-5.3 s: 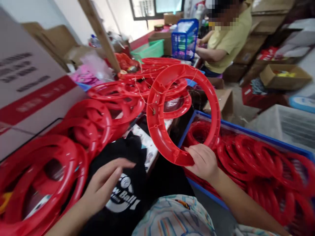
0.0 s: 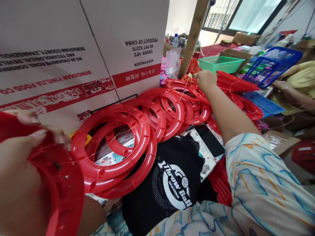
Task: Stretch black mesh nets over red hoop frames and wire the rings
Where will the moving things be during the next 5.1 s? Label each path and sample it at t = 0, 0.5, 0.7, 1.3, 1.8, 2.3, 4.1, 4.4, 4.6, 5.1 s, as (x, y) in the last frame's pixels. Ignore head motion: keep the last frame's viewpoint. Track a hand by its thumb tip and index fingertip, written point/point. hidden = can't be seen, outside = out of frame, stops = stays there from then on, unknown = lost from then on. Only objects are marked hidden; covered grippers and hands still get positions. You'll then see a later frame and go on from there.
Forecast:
red plastic hoop frame: hidden hidden hidden hidden hidden outside outside outside (11, 230) outside
thin light-string wire: (143, 126) (143, 126) (146, 131) (127, 162) (126, 163) (144, 176) (139, 197) (141, 194) (138, 200) (144, 206)
right hand: (194, 80)/(197, 76) (191, 100)/(189, 94) (193, 98)/(195, 95) (108, 153)/(108, 149) (121, 158)/(123, 159) (132, 172)/(134, 171) (124, 185)/(128, 184) (129, 176)/(130, 173) (131, 175)/(133, 173) (129, 181)/(129, 181)

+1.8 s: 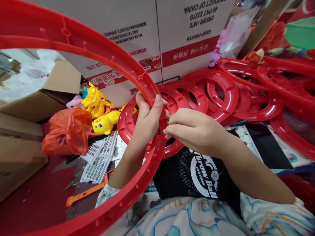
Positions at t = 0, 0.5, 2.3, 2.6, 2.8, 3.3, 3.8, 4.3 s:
red plastic hoop frame: (69, 125) (102, 153) (97, 157) (98, 155) (101, 152) (100, 154) (99, 164) (99, 155)
thin light-string wire: (170, 138) (180, 157) (171, 172) (173, 171) (170, 174) (175, 181) (176, 172) (168, 160)
left hand: (162, 93)/(155, 96) (166, 121)/(166, 121) (166, 161)/(158, 132) (163, 152)/(158, 133) (166, 157)/(162, 134) (168, 162)/(165, 153) (167, 159)/(156, 133) (166, 161)/(160, 137)
right hand: (168, 131)/(167, 134) (170, 148)/(172, 148) (160, 157)/(162, 158) (164, 152)/(165, 151) (167, 151)/(168, 151) (165, 155)/(164, 156) (164, 154)/(166, 155) (168, 151)/(167, 149)

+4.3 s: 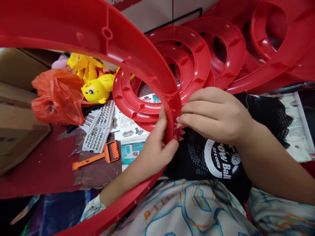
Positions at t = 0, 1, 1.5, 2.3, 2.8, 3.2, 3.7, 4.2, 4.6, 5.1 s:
red plastic hoop frame: (81, 121) (85, 127) (93, 125) (85, 126) (86, 122) (86, 131) (98, 134) (85, 143) (81, 135) (84, 137)
thin light-string wire: (181, 134) (183, 137) (185, 139) (197, 146) (192, 146) (195, 148) (184, 132) (189, 159) (184, 133) (188, 131)
left hand: (176, 136)/(171, 102) (181, 135)/(178, 113) (171, 128)/(177, 109) (180, 138)/(182, 126) (179, 138)/(183, 124) (182, 144)/(182, 129) (187, 142)/(185, 124) (177, 131)/(170, 116) (183, 138)/(181, 132) (185, 143)/(185, 137)
right hand: (182, 122)/(181, 119) (182, 124)/(183, 123) (177, 124)/(179, 121) (187, 123)/(181, 121) (186, 113)/(182, 116) (181, 119)/(181, 119) (184, 120)/(179, 121) (180, 120)/(183, 118) (187, 118)/(182, 122) (192, 120)/(187, 125)

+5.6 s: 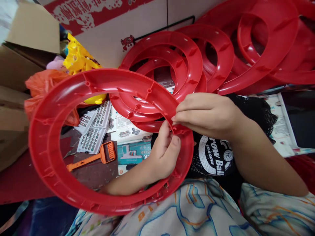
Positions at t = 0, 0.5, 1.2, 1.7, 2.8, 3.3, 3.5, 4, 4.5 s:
red plastic hoop frame: (111, 141) (88, 143) (81, 146) (90, 142) (100, 144) (97, 145) (95, 144) (91, 140) (94, 141)
thin light-string wire: (175, 128) (170, 126) (174, 129) (178, 130) (175, 135) (172, 131) (171, 130) (168, 130) (164, 171)
left hand: (180, 134)/(182, 120) (174, 125)/(167, 117) (177, 132)/(175, 128) (183, 140)/(181, 133) (181, 133)/(173, 130) (176, 129)/(168, 126) (175, 128)/(168, 124) (172, 130)/(164, 126) (176, 131)/(169, 127)
right hand: (178, 122)/(174, 122) (169, 120)/(172, 118) (173, 121)/(175, 122) (180, 117)/(178, 123) (177, 124)/(178, 127) (175, 132)/(177, 130) (175, 134)/(174, 131) (170, 131)/(167, 130) (173, 125)/(166, 127)

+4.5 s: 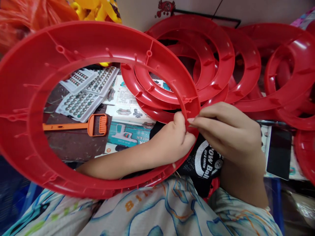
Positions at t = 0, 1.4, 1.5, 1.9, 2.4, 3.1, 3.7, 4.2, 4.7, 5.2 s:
red plastic hoop frame: (98, 110) (118, 120) (120, 120) (103, 117) (89, 86) (165, 114) (146, 113) (164, 125) (125, 111) (125, 88)
thin light-string wire: (175, 167) (170, 169) (163, 166) (160, 166) (166, 152) (189, 163) (185, 145) (192, 138) (190, 175) (206, 168)
left hand: (190, 131)/(184, 125) (206, 146)/(202, 126) (210, 140)/(201, 128) (195, 129)/(187, 119) (193, 117)/(203, 96) (234, 116)/(244, 95) (212, 105)/(216, 84) (213, 115)/(217, 96) (199, 114)/(208, 97) (202, 115)/(221, 97)
right hand: (196, 125)/(191, 125) (206, 119)/(202, 121) (207, 118)/(205, 121) (203, 117)/(204, 114) (202, 107)/(200, 102) (254, 102)/(232, 89) (214, 91)/(208, 89) (213, 97)/(207, 95) (222, 104)/(215, 107) (257, 110)/(229, 103)

